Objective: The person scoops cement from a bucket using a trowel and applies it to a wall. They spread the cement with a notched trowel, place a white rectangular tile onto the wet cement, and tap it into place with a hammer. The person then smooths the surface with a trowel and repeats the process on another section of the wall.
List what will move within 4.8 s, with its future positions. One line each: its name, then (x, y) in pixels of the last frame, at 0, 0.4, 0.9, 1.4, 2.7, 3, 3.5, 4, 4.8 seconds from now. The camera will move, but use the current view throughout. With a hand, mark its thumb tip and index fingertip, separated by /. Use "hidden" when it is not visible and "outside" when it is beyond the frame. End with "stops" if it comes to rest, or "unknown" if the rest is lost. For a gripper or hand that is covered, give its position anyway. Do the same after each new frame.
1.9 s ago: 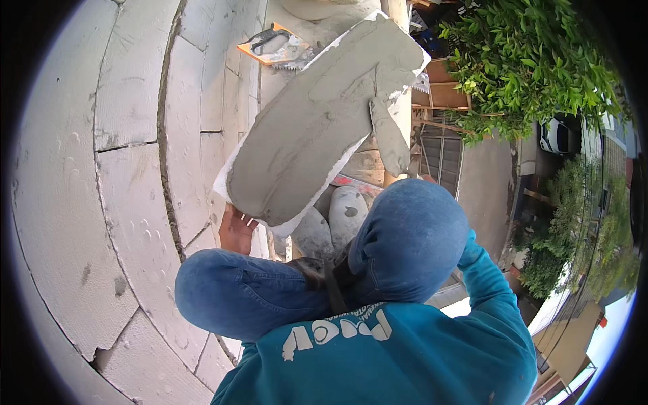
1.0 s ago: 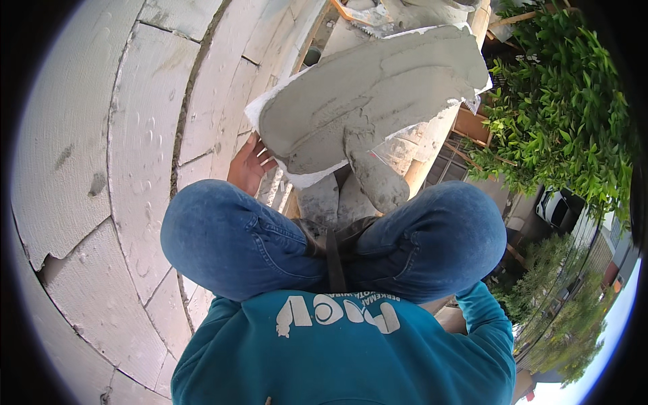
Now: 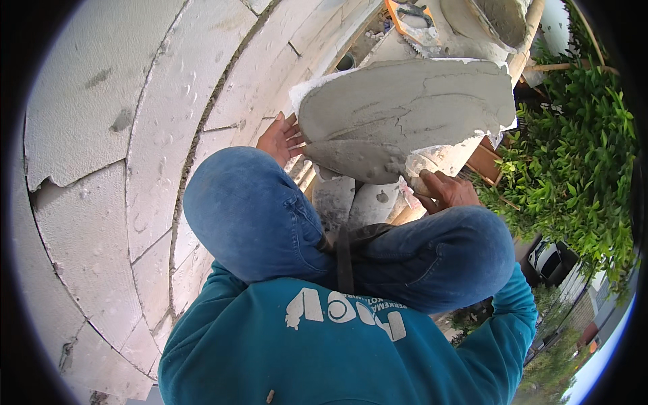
pointed trowel with wooden handle: (373, 165) (409, 109) (524, 67) (488, 26) (507, 36) stops
rectangular notched steel trowel: hidden hidden hidden hidden (253, 335) (278, 342) (246, 321) (180, 203) (471, 113)
left hand: (280, 113)/(302, 119) (274, 114)/(302, 118) (269, 111)/(294, 116) (265, 126)/(290, 132) (278, 342)/(274, 338) (267, 332)/(274, 338) (230, 324)/(232, 339) (182, 202)/(180, 210) (366, 32)/(373, 47)
right hand: (419, 198)/(427, 180) (445, 152)/(455, 137) (541, 119)/(550, 111) (509, 57)/(520, 39) (524, 3)/outside (521, 21)/(527, 10) (508, 14)/(515, 2) (460, 33)/(465, 9) (485, 123)/(491, 120)

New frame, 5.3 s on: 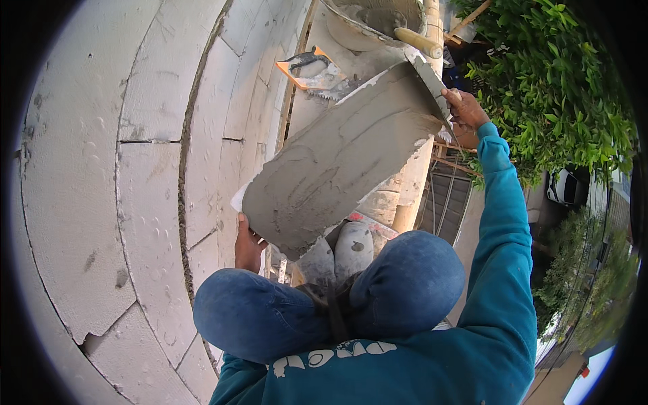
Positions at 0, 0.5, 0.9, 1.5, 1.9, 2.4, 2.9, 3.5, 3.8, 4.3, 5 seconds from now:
rectangular notched steel trowel: (433, 93) (419, 101) (329, 187) (289, 236) (275, 229) (307, 208) (294, 194) (323, 188) (278, 238) (322, 208) (352, 176)
left hand: (239, 214)/(252, 212) (232, 218)/(257, 214) (231, 219)/(264, 213) (221, 351)/(251, 336) outside/(268, 401) outside outside outside outside outside outside
right hand: (441, 87)/(448, 103) (423, 97)/(430, 111) (342, 181)/(359, 186) (299, 239)/(318, 229) (284, 239)/(305, 230) (315, 214)/(327, 218) (301, 225)/(314, 210) (323, 182)/(340, 185) (277, 231)/(298, 220) (332, 209)/(333, 202) (366, 184)/(358, 179)

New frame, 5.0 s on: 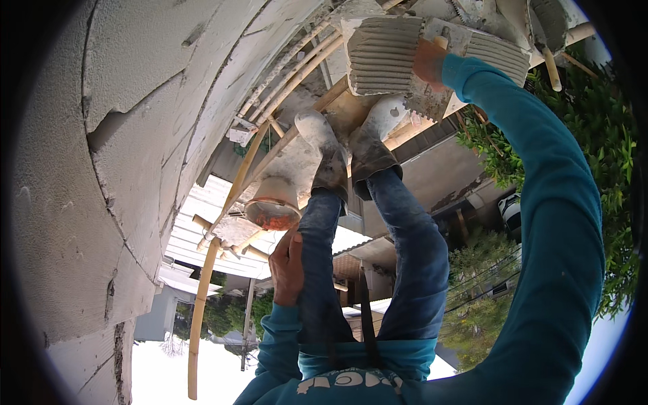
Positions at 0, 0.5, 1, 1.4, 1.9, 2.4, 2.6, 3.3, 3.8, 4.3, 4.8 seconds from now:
rectangular notched steel trowel: (435, 69) (489, 82) (371, 66) (420, 102) (554, 194) hidden hidden hidden hidden hidden hidden
left hand: (298, 235)/(296, 226) (293, 227)/(291, 219) (292, 226)/(290, 219) (296, 225)/(291, 216) (261, 255)/(262, 239) (261, 310)/(261, 306) (280, 313)/(281, 308) (281, 311)/(286, 305) (263, 312)/(272, 304) (220, 313)/(229, 300) (256, 326)/(264, 316)
right hand: (441, 82)/(437, 74) (496, 77)/(501, 81) (380, 66)/(392, 70) (437, 95)/(427, 102) (549, 187)/(545, 163) unknown

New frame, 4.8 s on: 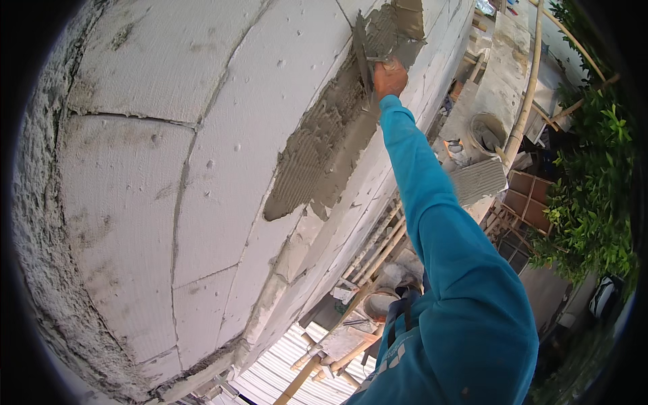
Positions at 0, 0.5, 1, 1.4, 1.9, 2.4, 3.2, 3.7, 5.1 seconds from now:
rectangular notched steel trowel: (364, 59) (399, 48) (344, 106) (300, 187) (325, 96) (384, 84) (297, 186) (351, 180) (322, 208)
left hand: (364, 364)/(370, 366) (348, 363)/(354, 363) (359, 362)/(367, 362) (273, 323)/(275, 314) (209, 369)/(204, 356) (73, 308)/(49, 305) (75, 293)/(44, 286) (76, 286)/(45, 282) (72, 268)/(49, 271)
right hand: (376, 63)/(380, 64) (398, 54)/(398, 55) (357, 106)/(357, 106) (314, 176)/(318, 178) (339, 104)/(347, 103) (388, 83)/(393, 88) (307, 182)/(322, 175) (358, 158)/(366, 162) (330, 211)/(337, 203)

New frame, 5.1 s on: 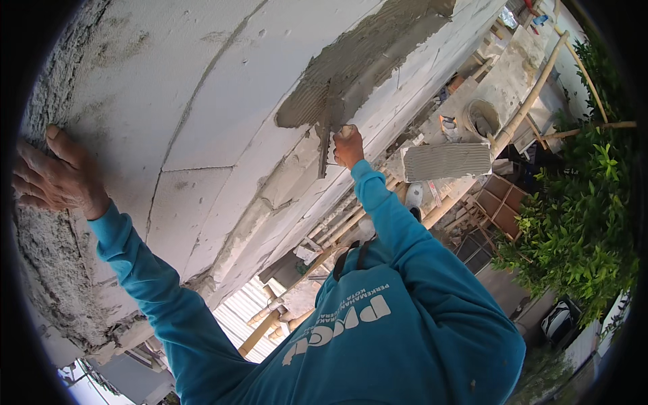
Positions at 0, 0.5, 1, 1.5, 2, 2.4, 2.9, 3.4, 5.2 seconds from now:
rectangular notched steel trowel: (325, 132) (309, 162) (375, 55) (387, 82) (385, 77) (330, 122) (291, 156) (283, 192) (373, 218)
right hand: (333, 135)/(341, 130) (319, 159)/(325, 151) (377, 58)/(382, 57) (395, 74)/(400, 72) (397, 77)/(400, 71) (341, 123)/(350, 113) (301, 159)/(314, 147) (295, 192)/(304, 182) (378, 217)/(377, 216)

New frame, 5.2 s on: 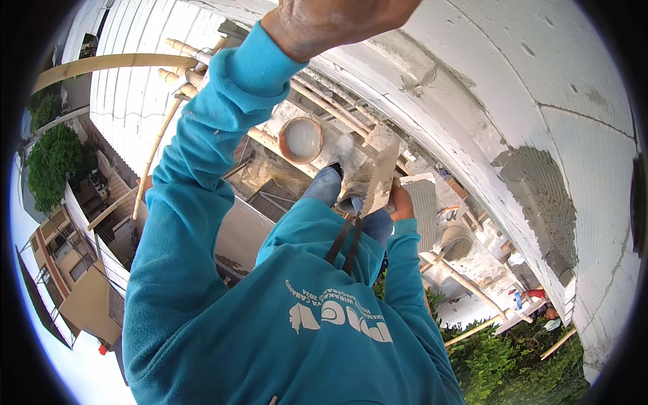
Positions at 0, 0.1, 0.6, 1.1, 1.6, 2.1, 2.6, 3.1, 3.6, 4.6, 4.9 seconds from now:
rectangular notched steel trowel: (382, 180) (365, 169) (286, 131) (286, 134) (308, 167) (306, 155) (471, 187) (545, 253) (554, 261) (550, 219) (541, 198)
right hand: (386, 187)/(384, 184) (372, 172)/(374, 173) (287, 147)/(296, 138) (293, 145)/(295, 137) (304, 163)/(311, 163) (306, 151)/(314, 150) (458, 210)/(471, 204) (545, 259)/(546, 259) (551, 257)/(549, 255) (545, 224)/(543, 222) (541, 206)/(539, 206)

